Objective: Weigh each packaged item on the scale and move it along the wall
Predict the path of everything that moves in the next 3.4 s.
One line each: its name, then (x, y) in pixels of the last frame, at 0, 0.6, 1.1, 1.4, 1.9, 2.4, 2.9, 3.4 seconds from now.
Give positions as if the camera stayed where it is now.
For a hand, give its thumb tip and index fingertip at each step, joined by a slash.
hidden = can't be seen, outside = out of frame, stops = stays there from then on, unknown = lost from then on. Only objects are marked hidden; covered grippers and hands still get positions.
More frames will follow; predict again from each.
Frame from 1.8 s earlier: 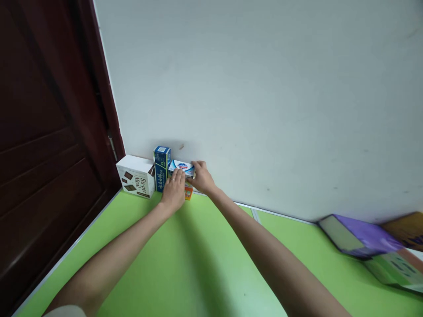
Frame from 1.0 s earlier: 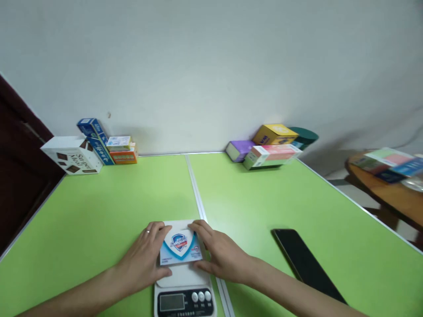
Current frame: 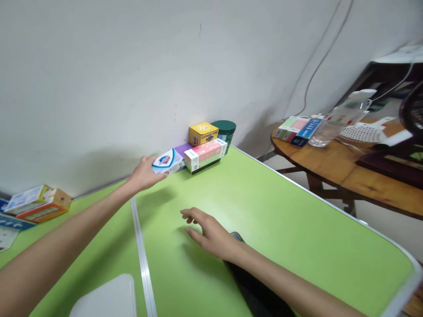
white and blue Safeguard soap box: (167, 161) (184, 144) (184, 148) stops
yellow and white soap box: (28, 199) (28, 199) (28, 199) (28, 199) (28, 204) (42, 203) (97, 316) (108, 315)
left hand: (166, 173)/(160, 162) (178, 148)/(173, 143) (142, 245)/(151, 224) (87, 277)/(103, 250) (36, 227)/(34, 208) (28, 227)/(23, 208) outside/(71, 314) outside/(80, 303)
right hand: (189, 229)/(180, 214) (196, 231)/(184, 224) (155, 243)/(142, 243) (80, 289)/(56, 292) (45, 208)/(39, 201) (54, 204)/(47, 196) outside/(88, 299) outside/(105, 294)

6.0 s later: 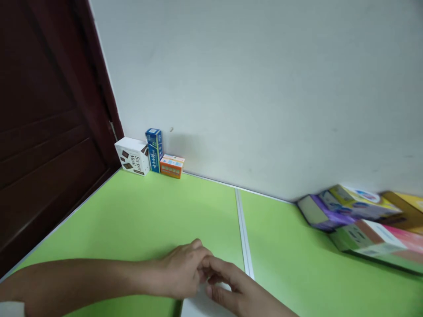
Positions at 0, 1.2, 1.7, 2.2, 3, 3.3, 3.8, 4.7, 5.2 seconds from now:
orange laundry soap pack: (172, 166) (174, 173) (193, 272) outside outside (271, 293) (307, 204) (298, 204) (298, 204)
left hand: (197, 273)/(213, 269) (164, 193)/(169, 185) (183, 241)/(191, 254) unknown
right hand: (208, 285)/(194, 275) (183, 184)/(184, 172) (221, 305)/(204, 268) outside outside/(245, 297) outside/(309, 281) (299, 212)/(325, 213) (282, 234)/(275, 218) (185, 268)/(188, 270)

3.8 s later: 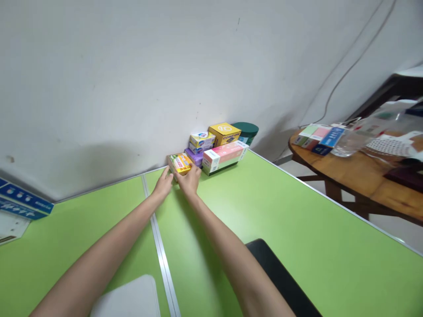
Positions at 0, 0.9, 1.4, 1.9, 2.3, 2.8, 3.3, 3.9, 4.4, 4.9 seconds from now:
blue toothpaste box: (23, 201) (23, 201) (23, 201) (23, 201) (10, 202) outside outside outside (150, 314) (236, 187)
left hand: (173, 174)/(170, 166) (171, 195)/(171, 179) (84, 305)/(111, 259) (26, 288)/(28, 258) (41, 286)/(51, 264) (33, 286)/(36, 266) outside outside unknown
right hand: (177, 173)/(189, 163) (169, 198)/(163, 189) outside (18, 244)/(1, 223) outside outside (125, 278)/(145, 264) (175, 285)/(177, 257) (221, 304)/(204, 258) (262, 189)/(255, 172)

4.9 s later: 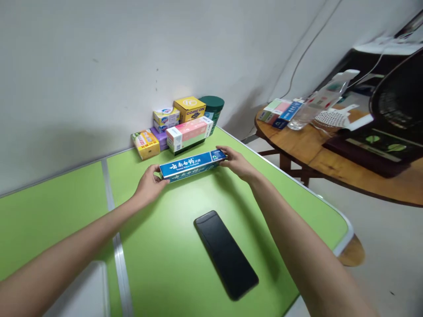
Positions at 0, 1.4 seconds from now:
blue toothpaste box: (193, 165) (190, 152)
left hand: (169, 181)/(164, 172) (143, 217)/(147, 192)
right hand: (219, 164)/(215, 148) (170, 210)/(165, 197)

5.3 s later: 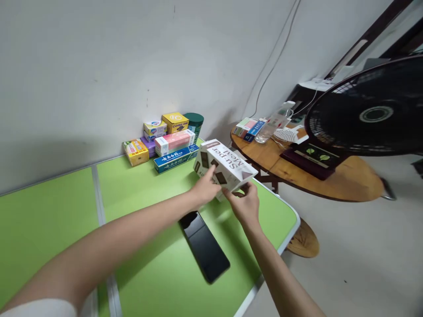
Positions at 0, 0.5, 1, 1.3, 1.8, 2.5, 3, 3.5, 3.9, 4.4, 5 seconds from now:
white Super Meal box: (225, 167) (218, 144) (213, 145) stops
yellow cream puff box: outside outside outside outside outside outside outside outside outside outside (189, 166)
right hand: (224, 187)/(238, 179) (219, 156)/(226, 151) (208, 177)/(205, 166) (144, 271)/(133, 267) outside outside outside outside outside/(42, 270) (98, 284)/(91, 241) (199, 172)/(204, 157)

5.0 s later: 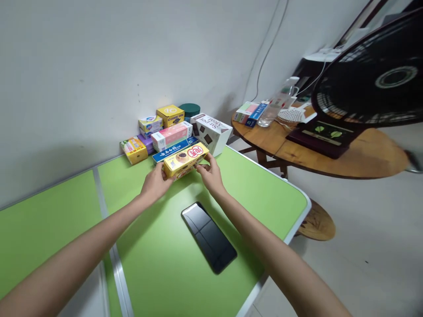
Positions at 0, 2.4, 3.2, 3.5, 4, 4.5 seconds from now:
yellow cream puff box: (186, 160) (197, 150) stops
left hand: (174, 177)/(169, 169) outside outside outside outside outside
right hand: (197, 165)/(202, 149) outside/(98, 283) outside/(92, 288) outside/(94, 287) outside/(89, 291) outside/(88, 292)

